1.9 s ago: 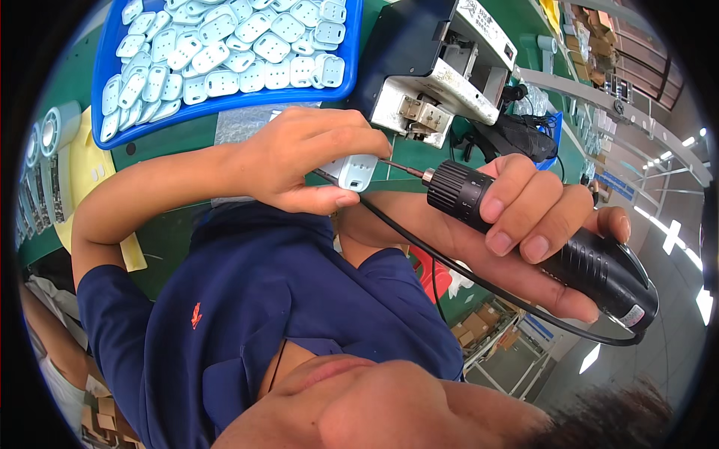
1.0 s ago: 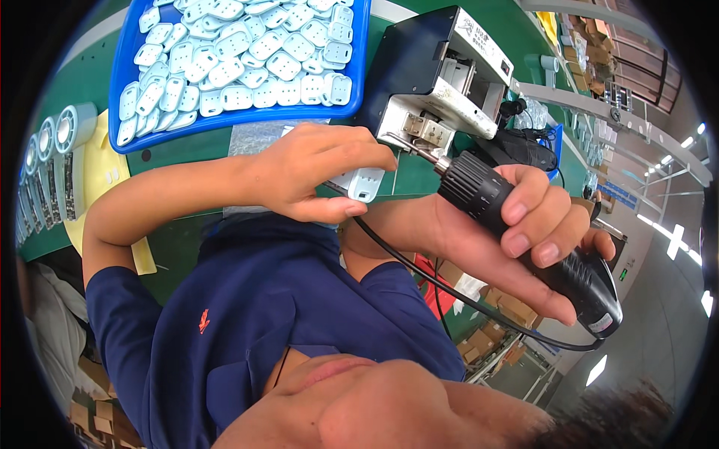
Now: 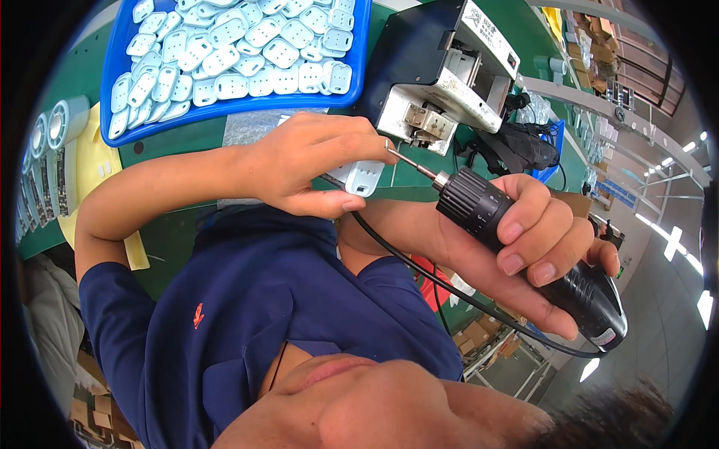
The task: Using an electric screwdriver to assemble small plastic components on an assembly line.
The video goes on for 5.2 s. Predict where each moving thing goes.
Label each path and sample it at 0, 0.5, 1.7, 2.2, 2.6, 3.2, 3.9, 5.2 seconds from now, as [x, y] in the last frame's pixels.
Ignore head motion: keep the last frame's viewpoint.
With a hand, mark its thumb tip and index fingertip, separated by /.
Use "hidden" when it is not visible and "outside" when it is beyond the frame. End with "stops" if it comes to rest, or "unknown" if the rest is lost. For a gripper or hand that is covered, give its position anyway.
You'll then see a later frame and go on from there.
black electric screwdriver: [530, 247] [531, 236] [532, 265] [531, 251] [530, 260] [529, 252] [526, 268] [531, 238]
right hand: [571, 346]/[620, 265] [586, 317]/[618, 233] [564, 355]/[616, 282] [560, 351]/[616, 266] [563, 351]/[614, 276] [564, 341]/[608, 275] [566, 374]/[628, 283] [581, 344]/[611, 267]

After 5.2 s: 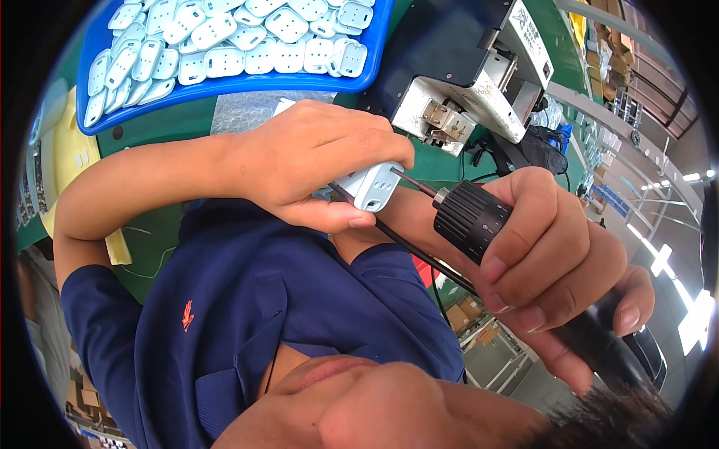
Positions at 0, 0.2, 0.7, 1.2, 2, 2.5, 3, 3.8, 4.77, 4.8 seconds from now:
black electric screwdriver: [550, 286] [549, 284] [588, 241] outside outside [405, 54] [403, 152] [563, 206] [536, 322] [535, 326]
light blue handheld fan: [357, 180] [357, 178] [395, 316] [106, 131] hidden hidden hidden hidden hidden hidden
light blue handheld fan: [45, 140] [45, 140] [45, 140] [45, 140] [45, 140] [67, 225] [314, 183] [336, 190] [350, 198] [351, 198]
light blue plastic end cap: hidden hidden hidden hidden hidden hidden [328, 188] [354, 197] [370, 204] [371, 204]
left hand: [363, 220]/[403, 158] [362, 219]/[398, 153] [332, 169]/[385, 140] unknown
right hand: [573, 387]/[619, 345] [551, 400]/[603, 365] [609, 302]/[645, 203] [318, 44]/outside outside [316, 80]/outside [331, 196]/[357, 114] [578, 269]/[578, 148] [563, 381]/[605, 339] [560, 390]/[603, 355]

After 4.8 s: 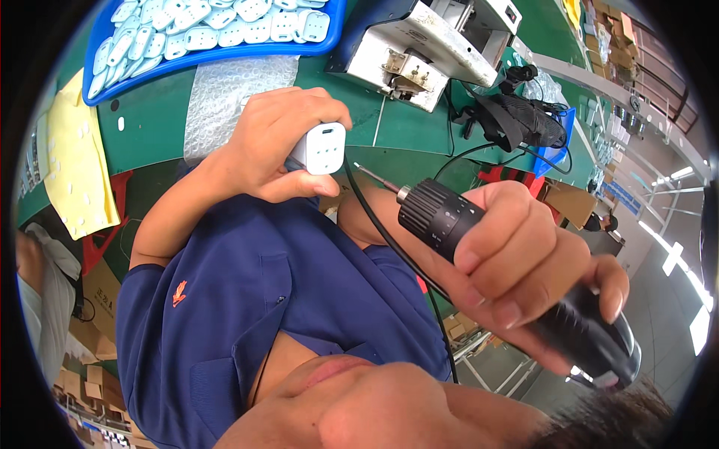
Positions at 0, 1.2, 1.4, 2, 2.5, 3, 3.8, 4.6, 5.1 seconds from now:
black electric screwdriver: [522, 275] [497, 246] [551, 170] [539, 192] [524, 115] [529, 114] [534, 157] [524, 151] [527, 171]
light blue handheld fan: [311, 148] [318, 153] [324, 148] [319, 149] [310, 150] [306, 149] [303, 153] [295, 154] [290, 156]
light blue plastic end cap: [326, 148] [336, 155] [341, 149] [336, 151] [326, 151] [321, 150] [317, 154] [309, 156] [304, 157]
left hand: [337, 189]/[341, 121] [344, 203]/[346, 125] [350, 195]/[350, 121] [341, 203]/[346, 122] [336, 203]/[341, 122] [330, 198]/[337, 120] [326, 203]/[334, 124] unknown
right hand: [567, 374]/[628, 304] [557, 361]/[620, 253] [602, 270]/[608, 130] [579, 299]/[602, 149] [575, 182]/[542, 66] [572, 197]/[542, 63] [569, 246]/[568, 101] [556, 236]/[556, 101] [551, 257]/[576, 124]

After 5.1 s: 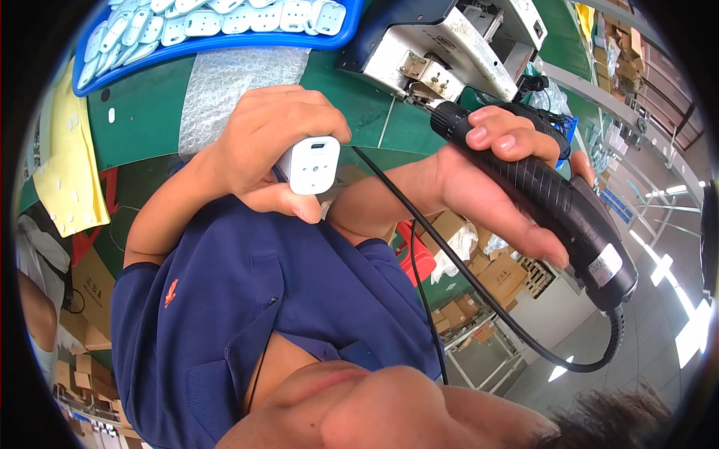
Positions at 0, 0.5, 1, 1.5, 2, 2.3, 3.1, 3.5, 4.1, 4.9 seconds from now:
black electric screwdriver: [539, 196] [539, 180] [548, 194] [541, 157] [535, 204] [477, 194] [447, 180] [479, 251] [552, 226] [543, 231]
light blue plastic end cap: [315, 165] [312, 165] [308, 165] [302, 166] [297, 168] [294, 169] [297, 164] [302, 164] [298, 162] [317, 162]
right hand: [553, 281]/[593, 155] [557, 263]/[575, 136] [567, 287]/[591, 144] [567, 236]/[557, 104] [550, 289]/[583, 167] [483, 254]/[525, 173] [448, 230]/[491, 165] [473, 312]/[532, 268] [570, 320]/[618, 204] [559, 326]/[613, 202]

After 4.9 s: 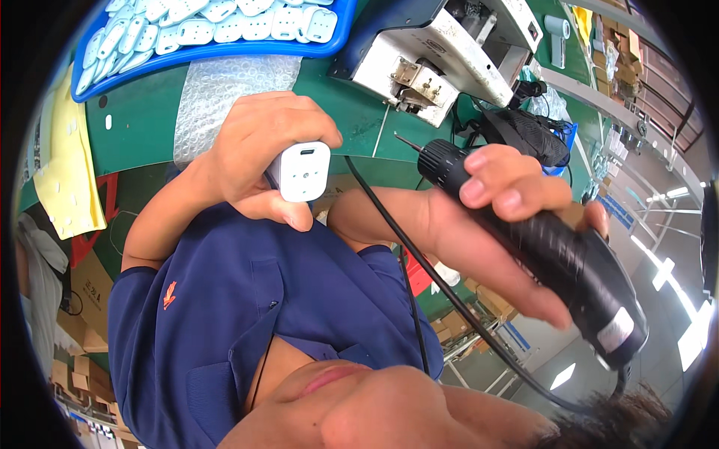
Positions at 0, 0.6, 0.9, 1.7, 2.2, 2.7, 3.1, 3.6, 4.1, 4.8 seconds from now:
black electric screwdriver: [539, 241] [497, 314] [494, 307] [458, 304] [501, 282] outside outside outside [428, 93] [420, 133]
light blue handheld fan: [292, 167] [312, 166] [315, 169] [310, 156] [253, 165] outside hidden hidden hidden hidden
light blue plastic end cap: [304, 172] [330, 170] [331, 172] [347, 178] [303, 183] hidden hidden hidden hidden hidden
light blue plastic end cap: hidden hidden hidden hidden hidden hidden hidden hidden [343, 71] [313, 155]
left hand: [309, 237]/[330, 137] [329, 236]/[347, 133] [329, 237]/[348, 136] [347, 234]/[361, 146] [291, 242]/[305, 143] unknown
right hand: [557, 341]/[614, 208] [531, 400]/[603, 353] [540, 402]/[607, 343] [501, 404]/[574, 376] [553, 356]/[604, 299] [246, 34]/outside [257, 12]/outside [261, 21]/outside [343, 74]/[416, 24] [321, 154]/[363, 76]

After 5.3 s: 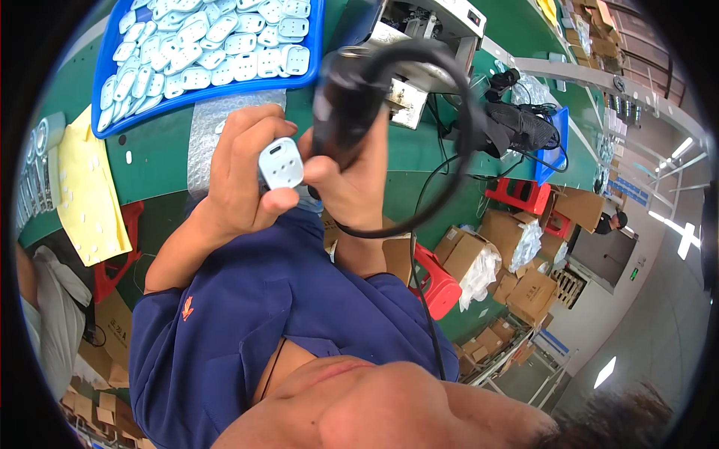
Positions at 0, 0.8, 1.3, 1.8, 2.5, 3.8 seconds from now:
black electric screwdriver: [343, 112] [495, 114] [485, 109] [544, 181] [422, 169] [503, 138]
light blue handheld fan: [273, 166] [297, 162] [295, 165] [279, 172] [274, 173] [274, 174]
light blue plastic end cap: [282, 164] [313, 160] [311, 163] [291, 172] [285, 175] [286, 176]
left hand: [298, 200]/[282, 118] [325, 205]/[317, 125] [318, 224]/[317, 131] [297, 231]/[303, 142] [290, 235]/[300, 137] [291, 234]/[301, 142]
right hand: [299, 170]/[332, 90] [568, 167]/[512, 59] [541, 153]/[508, 58] [608, 297]/[623, 169] [452, 228]/[458, 122] [592, 242]/[552, 82]

